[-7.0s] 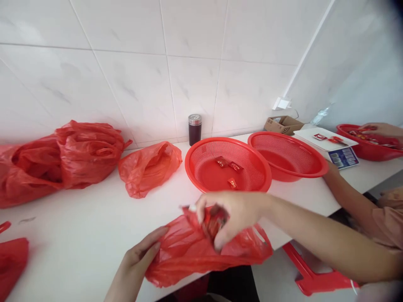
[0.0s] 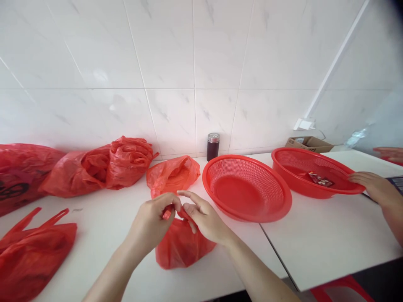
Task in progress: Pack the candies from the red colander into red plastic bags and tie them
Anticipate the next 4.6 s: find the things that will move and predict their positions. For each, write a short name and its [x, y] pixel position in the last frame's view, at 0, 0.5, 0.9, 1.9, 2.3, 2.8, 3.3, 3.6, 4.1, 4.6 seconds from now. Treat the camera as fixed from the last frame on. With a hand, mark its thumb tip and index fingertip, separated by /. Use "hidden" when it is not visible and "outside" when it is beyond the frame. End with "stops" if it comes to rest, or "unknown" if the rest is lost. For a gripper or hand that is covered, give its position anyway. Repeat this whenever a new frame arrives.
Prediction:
red plastic bag: [183, 241] [174, 240] [167, 234] [174, 224] [171, 226] [180, 227] [81, 251] [75, 230] stops
red plastic colander: [317, 173] [317, 173] [317, 173] [317, 173] [317, 173] [317, 173] [317, 173] [317, 173] [317, 173] [309, 167]
left hand: [173, 211]/[179, 214] [143, 233]/[150, 236] [145, 225]/[152, 226] [152, 216]/[154, 220] [140, 232]/[142, 244] [170, 216]/[173, 212] [81, 231]/[79, 234] [108, 225]/[106, 227] [171, 222]/[168, 226] [197, 205]/[194, 203]
right hand: [185, 201]/[177, 196] [198, 199]/[195, 206] [189, 201]/[187, 203] [194, 196]/[193, 197] [197, 194]/[195, 194] [196, 190]/[193, 191] [194, 192]/[194, 191] [194, 191]/[193, 190] [289, 177]/[285, 171] [313, 186]/[322, 185]

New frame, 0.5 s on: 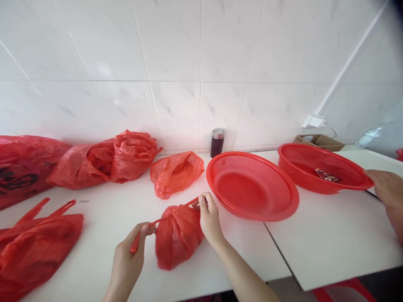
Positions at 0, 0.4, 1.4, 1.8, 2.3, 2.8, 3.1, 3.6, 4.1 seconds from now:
red plastic bag: [179, 235] [172, 229] [178, 219] [175, 221] [184, 223] [88, 241] [82, 221] stops
left hand: [148, 227]/[154, 230] [150, 219]/[156, 220] [156, 211]/[158, 215] [144, 226]/[146, 237] [174, 211]/[177, 207] [88, 223]/[85, 225] [113, 217]/[112, 219] [175, 217]/[172, 220] [202, 202]/[198, 199]
right hand: [203, 195]/[200, 203] [193, 197]/[191, 199] [197, 192]/[197, 193] [201, 190]/[199, 190] [201, 187]/[197, 187] [198, 188]/[198, 187] [198, 187]/[197, 186] [300, 176]/[296, 169] [323, 186]/[332, 186]

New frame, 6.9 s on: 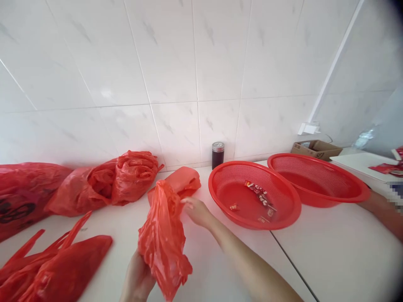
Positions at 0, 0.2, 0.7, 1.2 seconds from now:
red plastic bag: [164, 239] [174, 246] [183, 251] [208, 236]
left hand: [159, 241]/[157, 238] [169, 245]/[167, 242] [181, 253]/[181, 253] [157, 250]/[153, 252]

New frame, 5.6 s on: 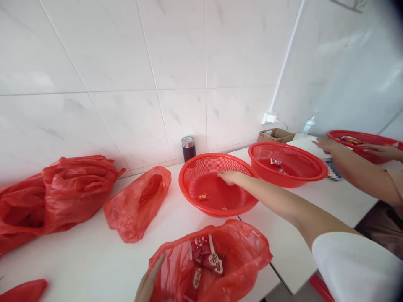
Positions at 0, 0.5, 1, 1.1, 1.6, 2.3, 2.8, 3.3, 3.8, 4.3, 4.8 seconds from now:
red plastic bag: hidden hidden hidden [197, 279] outside [133, 279] [158, 257] [153, 272] outside outside outside
handful of red and white candies: [206, 258] [206, 258] [206, 258] [206, 258] hidden hidden [169, 247] [164, 256] [149, 278] hidden hidden
small orange-red candies: [203, 197] [203, 200] [190, 264] [183, 272] hidden hidden [149, 260] [144, 272] outside hidden hidden
right hand: [218, 182]/[216, 178] [207, 207]/[202, 203] [198, 265]/[191, 257] [205, 268]/[201, 261] [253, 191]/[236, 197] [229, 188]/[211, 203] [213, 260]/[206, 242] [228, 245]/[220, 241] [179, 206]/[181, 207] [111, 226]/[98, 234] [123, 273]/[103, 282]

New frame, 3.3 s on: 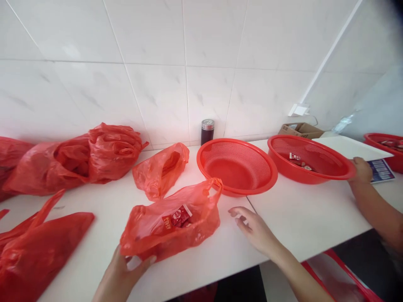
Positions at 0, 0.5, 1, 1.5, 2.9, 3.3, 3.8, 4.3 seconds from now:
red plastic bag: [173, 224] [171, 230] [174, 224] [163, 220] [181, 243] [185, 230] [180, 239] [188, 245]
small orange-red candies: [167, 222] [163, 232] hidden hidden hidden hidden hidden hidden
left hand: [148, 250]/[140, 237] [120, 201]/[126, 194] [185, 175]/[175, 182] [170, 178]/[177, 185] [159, 222]/[165, 223] [162, 220]/[167, 223] [147, 234]/[152, 245] [174, 240]/[181, 219]
right hand: [240, 217]/[232, 213] [212, 168]/[211, 171] [167, 168]/[158, 172] [183, 196]/[171, 197] [195, 219]/[199, 217] [203, 207]/[205, 208] [210, 207]/[218, 217] [207, 212]/[214, 217]

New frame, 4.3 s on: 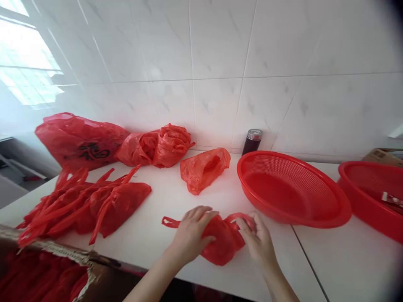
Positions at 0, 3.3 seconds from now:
red plastic bag: [220, 238] [143, 188]
red plastic colander: [293, 189] [280, 187]
right hand: [241, 219]/[247, 227] [301, 234]/[313, 227]

